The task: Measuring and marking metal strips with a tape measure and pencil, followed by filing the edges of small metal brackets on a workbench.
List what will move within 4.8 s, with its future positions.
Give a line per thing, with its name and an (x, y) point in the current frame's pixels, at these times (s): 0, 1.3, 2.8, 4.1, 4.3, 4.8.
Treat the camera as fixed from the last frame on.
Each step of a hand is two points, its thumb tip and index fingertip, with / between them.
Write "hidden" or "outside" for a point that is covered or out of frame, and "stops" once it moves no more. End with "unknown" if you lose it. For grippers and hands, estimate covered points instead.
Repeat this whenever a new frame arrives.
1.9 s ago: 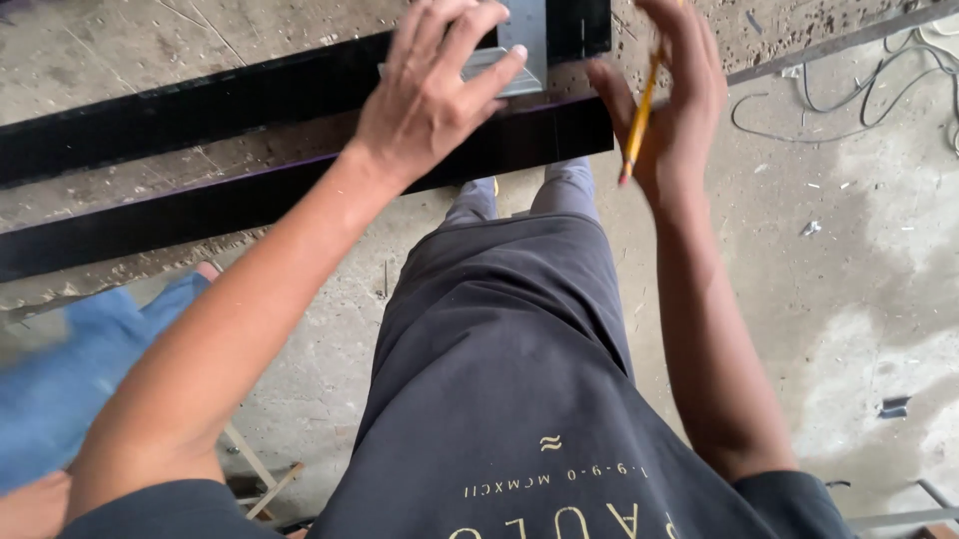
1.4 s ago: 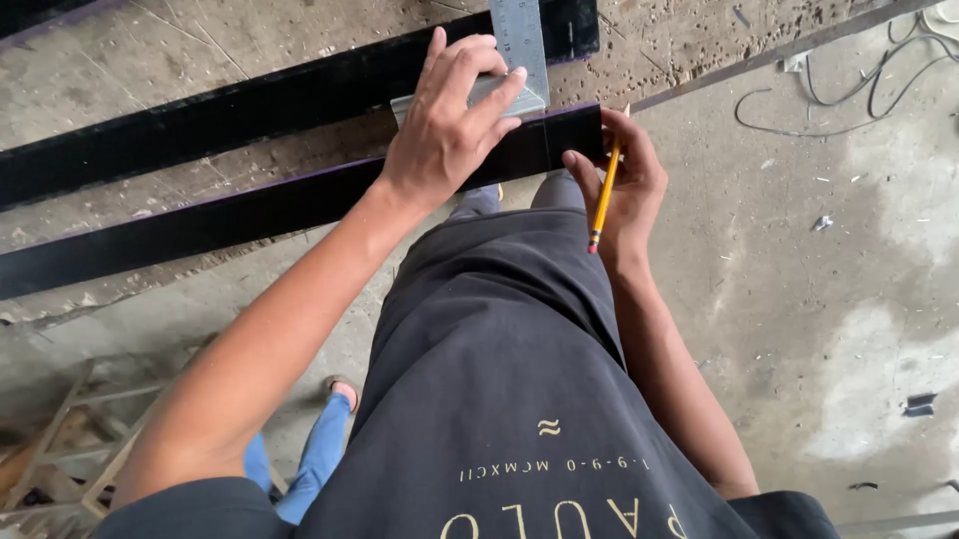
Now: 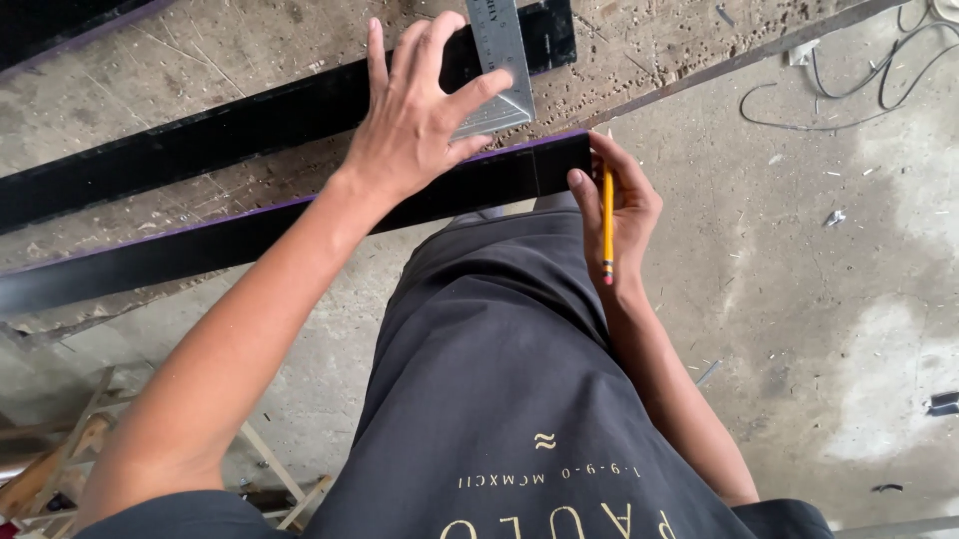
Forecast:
steel try square: (502, 52) (494, 19) (489, 47) (493, 68) stops
yellow pencil: (608, 217) outside (614, 107) (581, 65) (570, 93) (560, 77)
left hand: (485, 139)/(504, 71) (504, 193)/(507, 82) (491, 135)/(494, 81) stops
right hand: (572, 170)/(591, 138) outside (575, 55)/(567, 53) (541, 25)/(515, 30) (533, 49)/(512, 50) (518, 37)/(503, 31)

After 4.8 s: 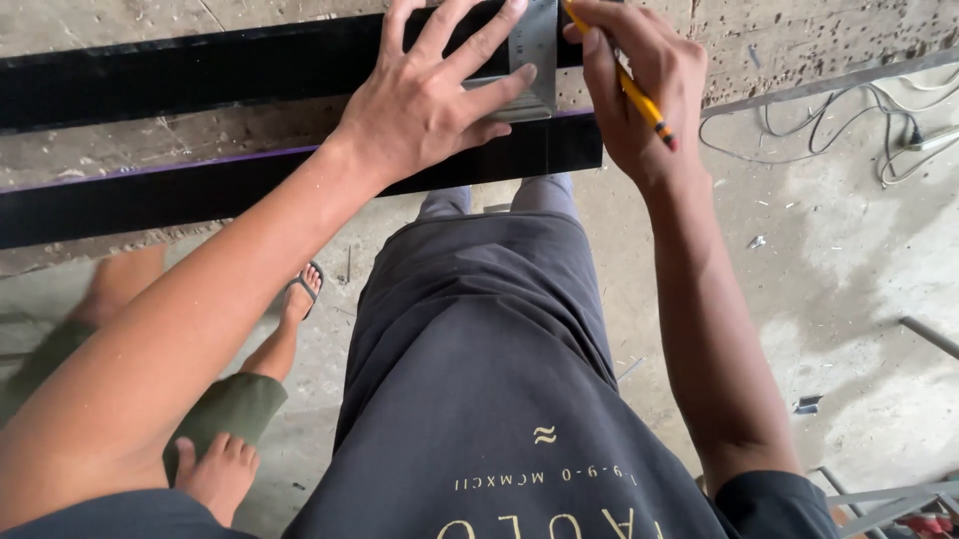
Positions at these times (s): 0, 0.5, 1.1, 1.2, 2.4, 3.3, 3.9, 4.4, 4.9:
steel try square: (533, 48) (533, 47) (533, 40) (531, 40) (531, 30) outside outside outside (748, 44)
yellow pencil: (623, 79) (619, 126) (664, 115) (636, 79) (633, 65) (731, 177) outside outside outside
left hand: (521, 129)/(530, 70) (518, 135)/(530, 69) (521, 136)/(528, 69) (525, 132)/(531, 70) (523, 130)/(529, 71) (469, 39)/(502, 6) outside outside (546, 69)/(552, 69)
right hand: (590, 27)/(567, 14) (587, 72)/(567, 54) (643, 64)/(610, 56) (615, 35)/(592, 15) (611, 30)/(589, 13) (751, 146)/(704, 117) outside outside/(743, 30) (846, 46)/(764, 89)

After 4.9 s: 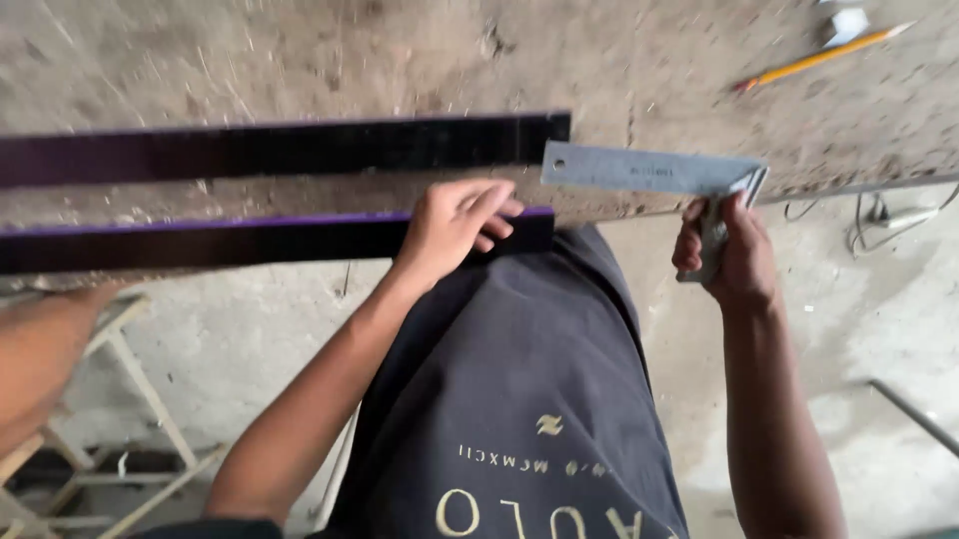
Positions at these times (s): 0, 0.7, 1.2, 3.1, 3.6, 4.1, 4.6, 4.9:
steel try square: (682, 174) (643, 177) (646, 171) (765, 20) stops
yellow and black tape measure: hidden hidden hidden hidden (547, 219) (455, 154) (367, 115) (363, 119)
left hand: (505, 196)/(515, 189) (523, 170)/(535, 169) (529, 168)/(533, 166) unknown
right hand: (746, 194)/(689, 213) (695, 186)/(658, 211) (698, 182)/(661, 206) (814, 65)/(839, 36) (583, 201)/(568, 194) (488, 150)/(488, 138) (523, 106)/(527, 125) (506, 107)/(507, 109)

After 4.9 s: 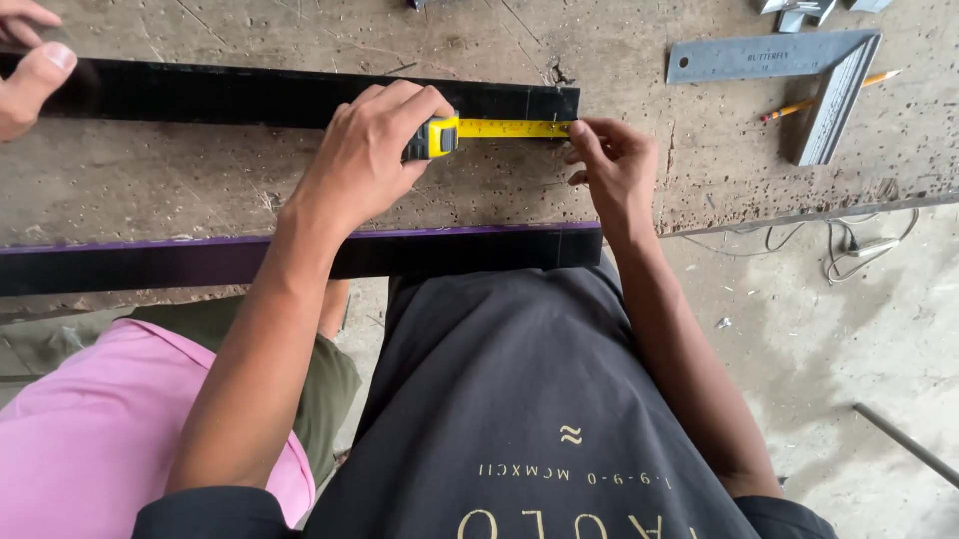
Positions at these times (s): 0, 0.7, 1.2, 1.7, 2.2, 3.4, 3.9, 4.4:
yellow and black tape measure: (430, 136) (434, 131) (434, 141) (456, 278) (443, 268) (533, 282) (800, 136) (685, 9)
left hand: (429, 160)/(443, 114) (425, 149)/(441, 110) (424, 143)/(446, 123) (454, 285)/(477, 268) (437, 269)/(461, 267) (538, 291)/(558, 278) (766, 220)/(794, 106) (513, 257)/(513, 212)
right hand: (573, 124)/(569, 127) (572, 125)/(571, 137) (576, 122)/(577, 133) (618, 231)/(614, 232) (606, 238)/(608, 239) (685, 237)/(675, 239) (811, 150)/(804, 112) outside

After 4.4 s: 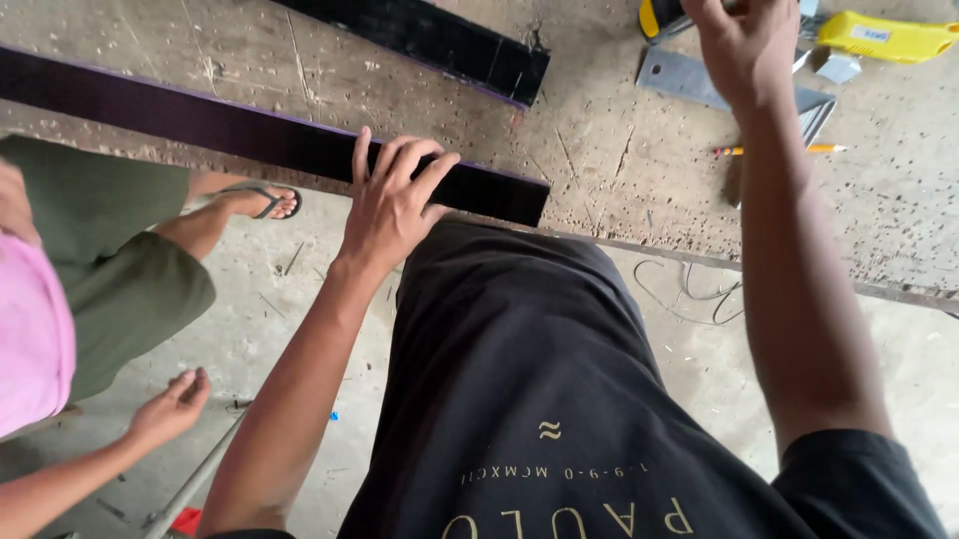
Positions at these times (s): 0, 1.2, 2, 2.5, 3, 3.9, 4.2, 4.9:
yellow and black tape measure: (667, 15) (711, 20) (678, 29) (688, 16) (694, 10) (703, 14) (711, 8) (711, 8)
small metal bracket: hidden hidden hidden hidden hidden hidden (799, 67) (805, 99)
left hand: (445, 211)/(453, 160) (505, 128)/(500, 29) (495, 147)/(496, 143) (475, 103)/(477, 88) (510, 111)/(509, 106) (521, 114)/(534, 79) (512, 111)/(520, 62) (675, 163)/(683, 110)
right hand: outside/(716, 3) (808, 76)/(829, 41) (657, 51)/(652, 22) (662, 17)/(661, 11) outside/(667, 5) (667, 42)/outside (785, 66)/(832, 15) (808, 109)/(809, 112)

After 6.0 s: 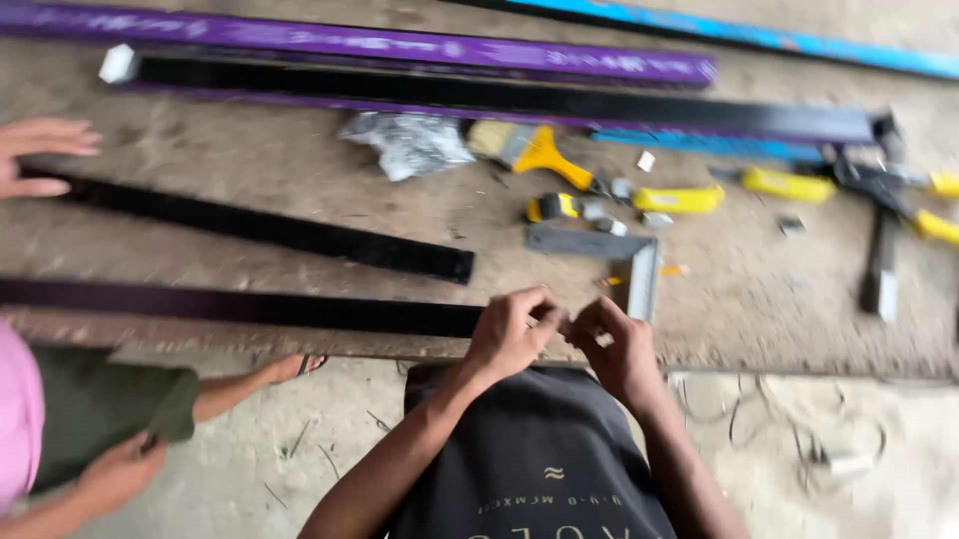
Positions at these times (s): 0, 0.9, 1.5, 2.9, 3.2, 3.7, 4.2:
black metal strip: (247, 225) (247, 225) (247, 225) (202, 219) (214, 204) (233, 193) (355, 217)
black metal strip: (240, 307) (240, 307) (240, 307) (186, 260) (209, 232) (218, 220) (344, 248)
small metal bracket: (568, 325) (638, 220) hidden hidden hidden hidden hidden
left hand: (561, 312)/(560, 322) (650, 234)/(647, 220) (446, 319)/(426, 279) (356, 303)/(373, 232) (355, 286)/(379, 210) (433, 254)/(433, 211) (554, 221)/(567, 187)
right hand: (568, 331)/(579, 329) (703, 289)/(706, 287) (611, 227)/(612, 208) (448, 316)/(419, 248) (449, 300)/(417, 226) (543, 287)/(561, 257) (616, 315)/(656, 267)

